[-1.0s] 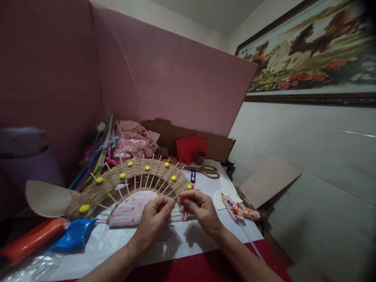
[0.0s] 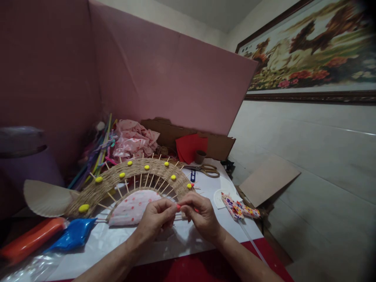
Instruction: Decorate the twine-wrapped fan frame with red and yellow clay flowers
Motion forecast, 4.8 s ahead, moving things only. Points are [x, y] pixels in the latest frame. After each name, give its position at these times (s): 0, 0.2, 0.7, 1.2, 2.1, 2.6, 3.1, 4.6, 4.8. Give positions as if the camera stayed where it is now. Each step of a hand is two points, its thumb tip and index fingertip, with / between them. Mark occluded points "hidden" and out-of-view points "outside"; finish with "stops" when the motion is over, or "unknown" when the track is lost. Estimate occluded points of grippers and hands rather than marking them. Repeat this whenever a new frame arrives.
small red clay petal: [179, 208] [179, 207] [178, 209] [177, 206] [177, 206] [178, 207] [194, 178] [192, 179] [190, 183]
left hand: [180, 204]/[176, 216] [178, 203]/[172, 219] [177, 203]/[175, 215] [177, 201]/[173, 215] [177, 202]/[174, 214] [178, 204]/[174, 214] [169, 206]/[175, 207] [167, 201]/[172, 204] [168, 201]/[172, 205]
right hand: [182, 207]/[178, 207] [179, 209]/[178, 207] [180, 209]/[178, 208] [179, 210]/[179, 206] [179, 208]/[177, 207] [178, 210]/[179, 210] [194, 177]/[194, 177] [202, 179]/[189, 178] [200, 182]/[189, 182]

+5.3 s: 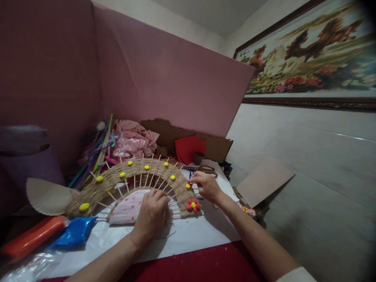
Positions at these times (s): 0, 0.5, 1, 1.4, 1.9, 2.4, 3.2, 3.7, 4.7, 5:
small red clay petal: hidden hidden hidden hidden [175, 208] [178, 209] [191, 203] [180, 210] stops
red clay lump: hidden hidden hidden [166, 213] [170, 212] [173, 207] [172, 203] [168, 211] hidden hidden
left hand: [167, 200]/[171, 204] [167, 201]/[171, 204] [166, 198]/[171, 195] [169, 192]/[175, 192] [176, 199]/[179, 208] [180, 206]/[175, 206] [174, 198]/[174, 199] [183, 206]/[177, 213] stops
right hand: [200, 184]/[186, 182] [200, 185]/[186, 185] [201, 182]/[190, 176] [177, 214]/[173, 208] [178, 212]/[175, 212] [180, 211]/[177, 212] [190, 203]/[187, 207] [182, 212]/[178, 208] [181, 211]/[180, 211] [181, 212]/[179, 211]

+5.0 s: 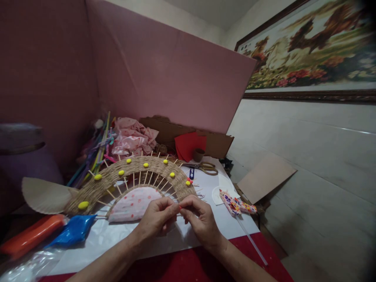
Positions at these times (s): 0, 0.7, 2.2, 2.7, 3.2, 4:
left hand: [180, 202]/[174, 213] [178, 199]/[176, 210] [180, 205]/[177, 203] [179, 204]/[176, 202] [179, 203]/[176, 204] [179, 201]/[175, 212]

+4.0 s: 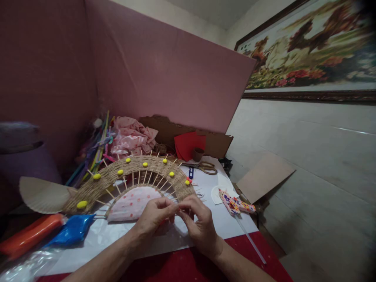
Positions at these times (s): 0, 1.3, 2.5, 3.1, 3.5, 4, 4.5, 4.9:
small red clay petal: [177, 207] [178, 206] [179, 208] [178, 206] [179, 206] [181, 181] hidden hidden
red clay lump: hidden [162, 224] [163, 224] [162, 222] [166, 201] [169, 181] hidden hidden
left hand: [179, 200]/[174, 212] [181, 204]/[175, 214] [179, 203]/[174, 217] [177, 199]/[173, 215] [179, 203]/[174, 214] [181, 182]/[181, 183] [183, 175]/[186, 177] [186, 176]/[188, 178]
right hand: [180, 211]/[177, 210] [182, 208]/[178, 210] [181, 211]/[178, 209] [183, 207]/[179, 209] [182, 209]/[179, 209] [202, 176]/[201, 173] [195, 174]/[195, 169] [193, 176]/[194, 170]

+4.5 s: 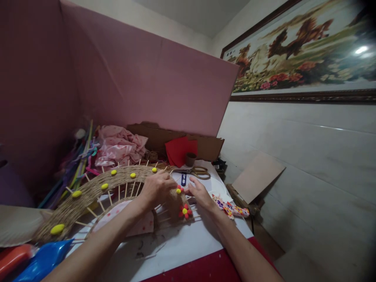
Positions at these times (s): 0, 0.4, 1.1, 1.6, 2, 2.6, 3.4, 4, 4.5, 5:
left hand: [174, 184]/[177, 186] [177, 185]/[179, 186] [177, 185]/[178, 187] [170, 185]/[177, 187] [169, 189]/[175, 190] [171, 189]/[176, 188] [162, 190]/[173, 179] [170, 199]/[173, 194] [174, 208]/[173, 207] [176, 211]/[171, 213]
right hand: [187, 182]/[187, 176] [185, 184]/[186, 178] [184, 185]/[185, 177] [184, 185]/[185, 177] [185, 186]/[185, 177] [185, 186]/[185, 177] [182, 186]/[185, 178] [191, 186]/[190, 182] [177, 214]/[172, 210] [176, 218]/[171, 215]

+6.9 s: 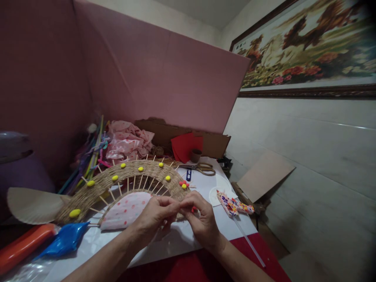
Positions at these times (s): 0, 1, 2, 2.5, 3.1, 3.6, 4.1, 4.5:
small red clay petal: [180, 206] [174, 201] [177, 207] [179, 206] [180, 204] [179, 204] [186, 193] [187, 190]
left hand: [182, 201]/[177, 213] [180, 203]/[175, 199] [179, 198]/[173, 213] [180, 198]/[174, 212] [179, 199]/[173, 213] [179, 199]/[174, 209] [166, 196]/[167, 200] [163, 197]/[163, 200]
right hand: [183, 207]/[181, 209] [186, 208]/[181, 209] [180, 211]/[179, 208] [182, 208]/[178, 208] [182, 207]/[179, 207] [182, 209]/[179, 206] [190, 195]/[189, 198] [191, 192]/[190, 193]

